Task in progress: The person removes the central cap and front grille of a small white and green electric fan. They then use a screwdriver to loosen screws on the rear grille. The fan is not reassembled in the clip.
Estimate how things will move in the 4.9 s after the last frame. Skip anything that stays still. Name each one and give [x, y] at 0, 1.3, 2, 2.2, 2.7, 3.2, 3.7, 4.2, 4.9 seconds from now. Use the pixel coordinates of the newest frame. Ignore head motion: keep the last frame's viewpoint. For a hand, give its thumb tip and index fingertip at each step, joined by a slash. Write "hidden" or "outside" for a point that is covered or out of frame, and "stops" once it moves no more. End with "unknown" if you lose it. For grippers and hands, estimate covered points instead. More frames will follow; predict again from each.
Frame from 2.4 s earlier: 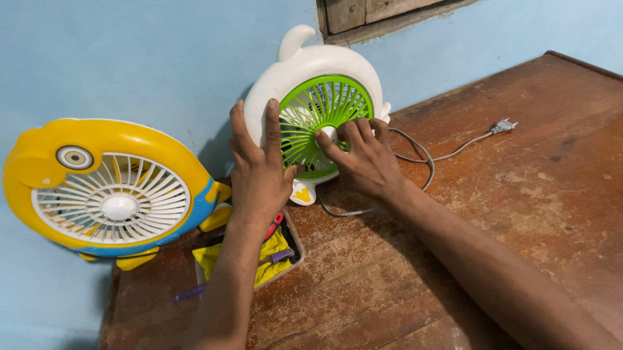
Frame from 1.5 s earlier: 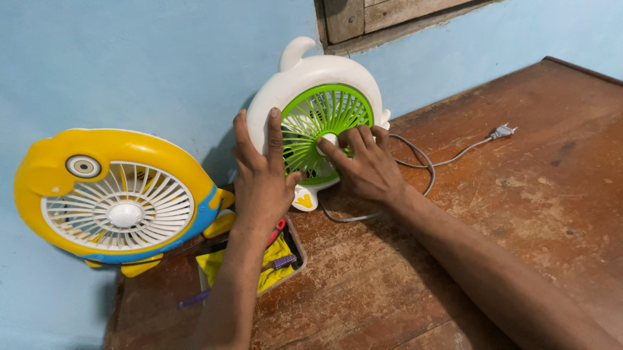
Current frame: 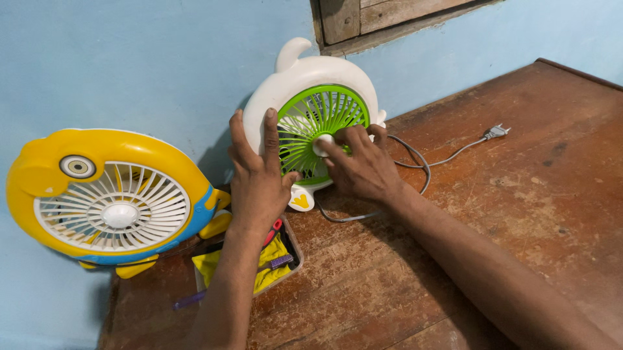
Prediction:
white round fan cap: [323, 145] [324, 145] [325, 144] [325, 146] [325, 145] [323, 146] [322, 147] [324, 147] [365, 205]
right hand: [329, 165]/[319, 144] [331, 162]/[314, 155] [333, 165]/[315, 147] [319, 162]/[330, 128] [323, 166]/[316, 145] [327, 164]/[318, 144] [320, 163]/[325, 136] [320, 163]/[327, 134] [317, 164]/[324, 139]

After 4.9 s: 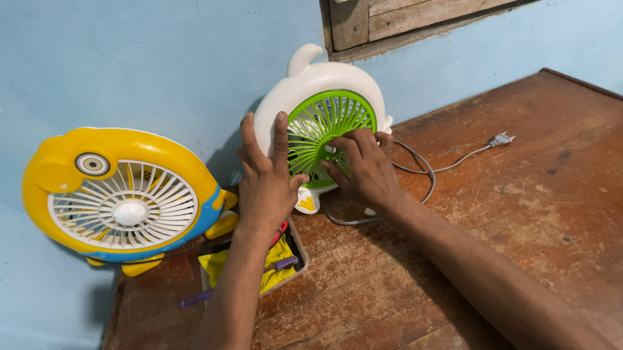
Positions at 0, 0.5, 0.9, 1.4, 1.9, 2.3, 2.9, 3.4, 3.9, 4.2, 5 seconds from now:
right hand: [325, 166]/[333, 142] [358, 143]/[358, 134] [368, 150]/[365, 123] [372, 150]/[374, 119] [373, 152]/[369, 117] [376, 163]/[377, 156] [377, 155]/[372, 123] [376, 159]/[378, 150] [378, 157]/[369, 127] [379, 156]/[367, 121] [379, 156]/[375, 121]

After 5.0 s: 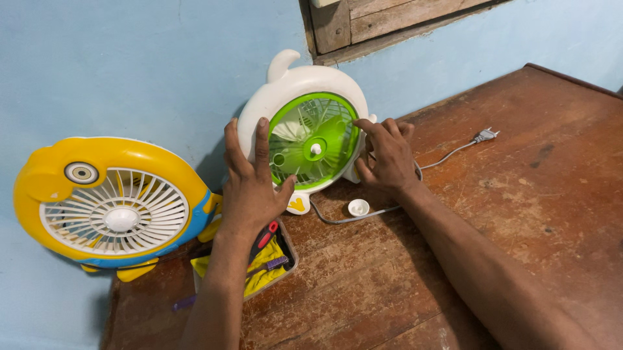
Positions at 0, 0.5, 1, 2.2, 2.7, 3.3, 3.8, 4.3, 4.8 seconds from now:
left hand: [291, 180]/[261, 119] [292, 179]/[261, 120] [292, 180]/[261, 121] [293, 180]/[263, 118] [295, 180]/[264, 117] [295, 182]/[260, 119] [296, 186]/[263, 120] [290, 191]/[257, 120] [275, 198]/[259, 123]
right hand: [363, 156]/[357, 122] [363, 156]/[362, 149] [321, 166]/[331, 149] [313, 153]/[326, 153] [322, 145]/[321, 164] [318, 146]/[318, 167] [316, 157]/[328, 159] [312, 159]/[325, 157] [314, 152]/[323, 159]

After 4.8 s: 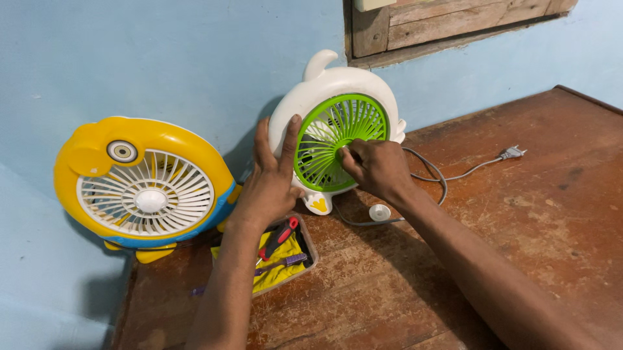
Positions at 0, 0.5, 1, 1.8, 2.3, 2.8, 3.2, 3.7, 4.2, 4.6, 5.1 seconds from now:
right hand: [342, 152]/[349, 160] [346, 154]/[352, 160] [348, 154]/[354, 160] [388, 165]/[394, 163] [393, 166]/[394, 140] [390, 167]/[388, 127] [389, 170]/[393, 167] [390, 164]/[383, 123] [388, 170]/[378, 126] [390, 166]/[390, 164] [387, 168]/[383, 145]

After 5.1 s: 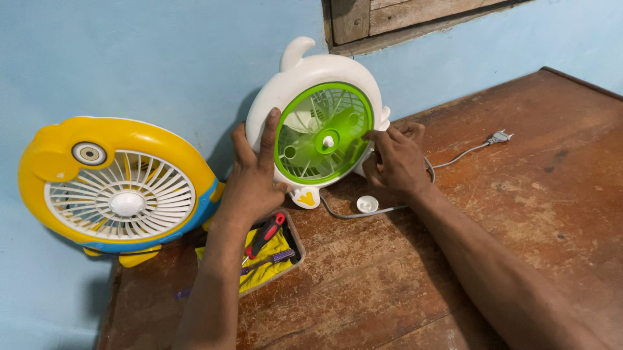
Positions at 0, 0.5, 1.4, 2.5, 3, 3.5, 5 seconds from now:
right hand: [373, 158]/[368, 135] [360, 159]/[349, 121] [337, 157]/[347, 140] [325, 146]/[339, 149] stops

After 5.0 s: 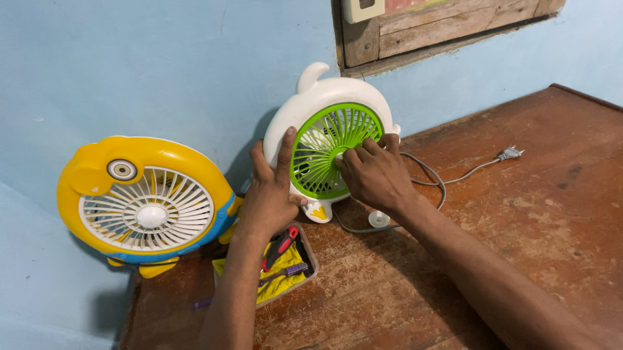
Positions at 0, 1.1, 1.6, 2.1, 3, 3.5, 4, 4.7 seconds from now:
right hand: [339, 164]/[353, 167] [340, 165]/[353, 163] [339, 167]/[352, 165] [362, 158]/[353, 128] [392, 145]/[395, 150] [384, 148]/[365, 124] [385, 153]/[390, 158] [380, 151]/[380, 150]

